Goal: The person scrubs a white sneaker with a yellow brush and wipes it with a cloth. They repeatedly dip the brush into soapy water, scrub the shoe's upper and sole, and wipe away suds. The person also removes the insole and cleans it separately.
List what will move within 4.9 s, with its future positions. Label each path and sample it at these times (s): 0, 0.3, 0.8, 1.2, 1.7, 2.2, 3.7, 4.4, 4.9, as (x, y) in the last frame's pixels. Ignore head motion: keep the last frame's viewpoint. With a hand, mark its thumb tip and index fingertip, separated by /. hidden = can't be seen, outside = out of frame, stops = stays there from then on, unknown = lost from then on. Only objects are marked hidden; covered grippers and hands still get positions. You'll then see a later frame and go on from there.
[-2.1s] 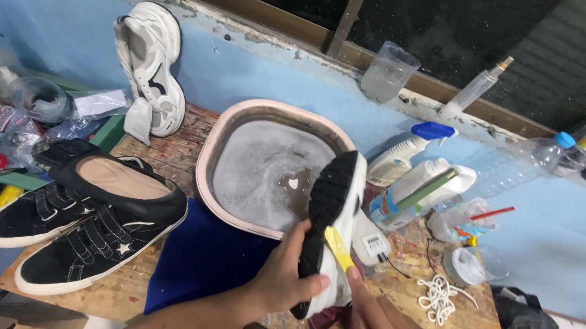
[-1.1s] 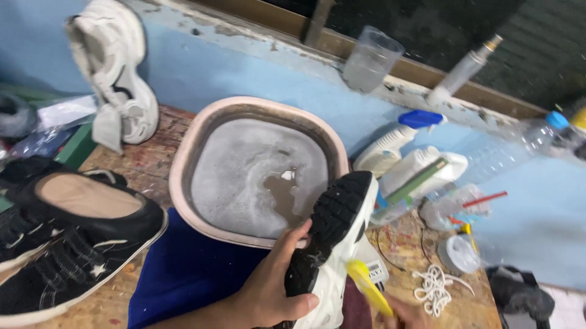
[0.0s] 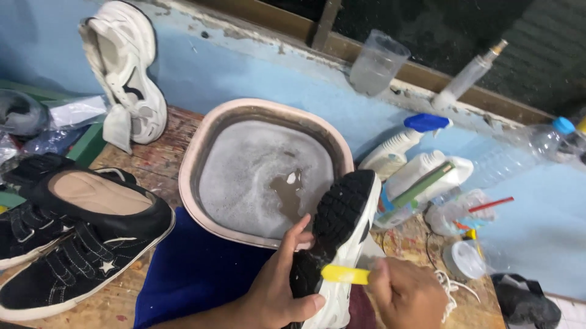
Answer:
white sneaker with black sole: (335, 249) (336, 247) (335, 249) (335, 249) (337, 250) (337, 249) (328, 245) (325, 254) (321, 236)
yellow brush: (350, 275) (347, 275) (346, 263) (354, 256) (331, 280) (347, 259) hidden (498, 265) (498, 265)
maroon cloth: (363, 309) (363, 309) (363, 309) (363, 309) (363, 309) (363, 309) (363, 309) outside (323, 284)
left hand: (317, 299)/(305, 215) (319, 299)/(304, 215) (316, 298)/(303, 216) (318, 295)/(300, 215) (321, 297)/(303, 216) (316, 292)/(301, 214) (294, 308)/(292, 229) (311, 319)/(296, 217) outside/(289, 223)
right hand: (384, 258)/(382, 279) (382, 269)/(379, 280) (381, 254)/(377, 273) (396, 246)/(400, 279) (379, 263)/(385, 276) (395, 244)/(401, 276) (474, 273)/(459, 260) (391, 276)/(405, 236) (312, 324)/(309, 284)

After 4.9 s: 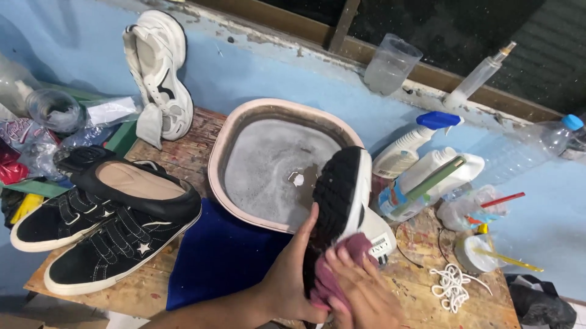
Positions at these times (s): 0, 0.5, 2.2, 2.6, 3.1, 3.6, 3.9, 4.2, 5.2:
white sneaker with black sole: (342, 219) (343, 229) (349, 219) (431, 274) (456, 314) (454, 319) (417, 304) (409, 283) (410, 269)
maroon cloth: (342, 267) (433, 305) (376, 303) (376, 303) (376, 303) (374, 299) (321, 308) (316, 327) (418, 288)
left hand: (333, 307)/(313, 208) (332, 294)/(312, 202) (322, 266)/(317, 205) outside/(395, 248) (348, 315)/(356, 310) (345, 307)/(357, 304) (292, 302)/(289, 302) (304, 324)/(306, 315) (403, 304)/(385, 298)
right hand: (334, 300)/(330, 265) (353, 287)/(364, 290) (407, 299)/(430, 281) outside outside outside outside/(415, 320) outside/(362, 299) (391, 308)/(395, 309)

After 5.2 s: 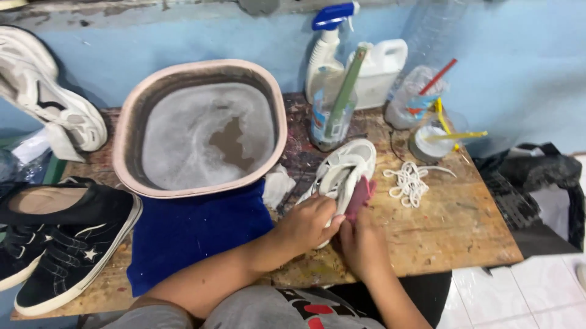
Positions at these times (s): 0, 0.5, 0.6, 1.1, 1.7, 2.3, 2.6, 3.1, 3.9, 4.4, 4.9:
white sneaker with black sole: (341, 183) (309, 201) (307, 197) (301, 198) (296, 197) (296, 196) (296, 196) (290, 194) (276, 196) (272, 187) (270, 192)
yellow brush: (458, 136) (458, 136) (458, 136) (445, 140) (477, 128) (461, 143) (455, 143) (459, 145) outside outside outside
maroon cloth: (361, 197) (372, 191) (370, 197) (365, 192) stops
left hand: (340, 217)/(326, 218) (302, 239)/(283, 222) (290, 244)/(280, 224) (256, 228)/(256, 216) (254, 229)/(253, 213) (254, 228)/(253, 213) (251, 224)/(251, 211) (246, 223)/(249, 211) (246, 221)/(246, 209) (246, 217)/(244, 205) (244, 221)/(246, 205)
right hand: (346, 225)/(352, 225) (373, 211)/(382, 191) (387, 201)/(394, 184) (463, 134)/(479, 120) (512, 126)/(511, 129) (482, 164)/(489, 171) (467, 171)/(474, 166) (466, 170)/(475, 170) (440, 9)/(439, 41) outside outside

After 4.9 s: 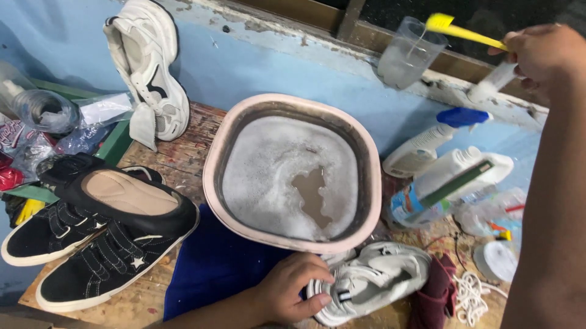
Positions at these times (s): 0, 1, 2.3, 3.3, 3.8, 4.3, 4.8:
white sneaker with black sole: (371, 281) (382, 289) (382, 278) (384, 281) (388, 281) (387, 279) (381, 277)
yellow brush: (467, 33) (435, 320) (369, 317) (390, 312) (366, 327) outside (378, 302)
left hand: (328, 299)/(333, 280) (348, 276)/(347, 280) (342, 269)/(341, 282) (343, 267)/(340, 284) (346, 271)/(344, 284) (345, 269)/(341, 286) (335, 265)/(335, 281)
right hand: (508, 38)/(501, 58) outside (401, 324)/outside (424, 312)/outside (409, 310)/outside (417, 316)/outside (428, 317)/outside

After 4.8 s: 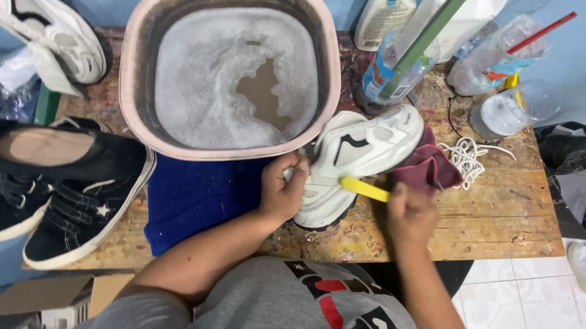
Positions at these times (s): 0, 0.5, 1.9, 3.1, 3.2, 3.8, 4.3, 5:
white sneaker with black sole: (353, 162) (363, 169) (359, 188) (355, 202) (357, 196) (349, 193) (348, 195) (359, 208)
yellow brush: (367, 189) (384, 181) (373, 211) (407, 217) (386, 234) (422, 206) (400, 247) (474, 190)
left hand: (301, 161)/(305, 178) (345, 173)/(324, 182) (332, 195)/(358, 189) (326, 208)/(347, 176) (327, 209)/(349, 186) (306, 232)/(323, 187) (310, 237)/(321, 214) (325, 244)/(355, 216)
right hand: (418, 190)/(411, 209) (420, 182)/(412, 200) (427, 180)/(423, 201) (499, 174)/(509, 205) (445, 186)/(466, 220) (490, 175)/(484, 212) (495, 204)/(488, 244) outside

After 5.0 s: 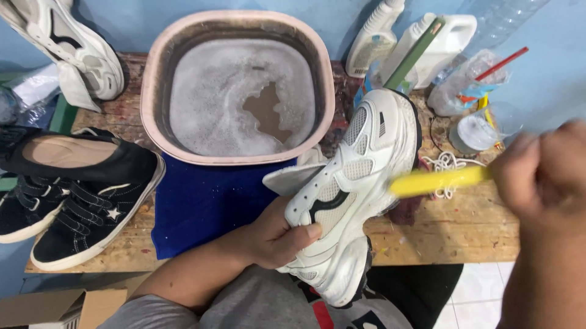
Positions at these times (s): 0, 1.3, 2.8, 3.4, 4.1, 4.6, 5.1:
white sneaker with black sole: (348, 196) (353, 215) (355, 226) (353, 227) (353, 221) (346, 223) (308, 169)
yellow brush: (440, 180) (442, 172) (436, 192) (450, 170) (447, 182) (427, 190) (395, 175)
left hand: (320, 227)/(345, 205) (323, 236)/(350, 221) (328, 246)/(355, 223) (324, 248)/(349, 232) (323, 245)/(342, 236) (319, 247)/(343, 224) (287, 200)/(288, 171)
right hand: (535, 165)/(540, 195) (476, 112)/(489, 143) (480, 125)/(502, 162) (513, 107)/(532, 135) (492, 146)/(508, 178) (472, 166)/(486, 170) (422, 167)/(417, 196)

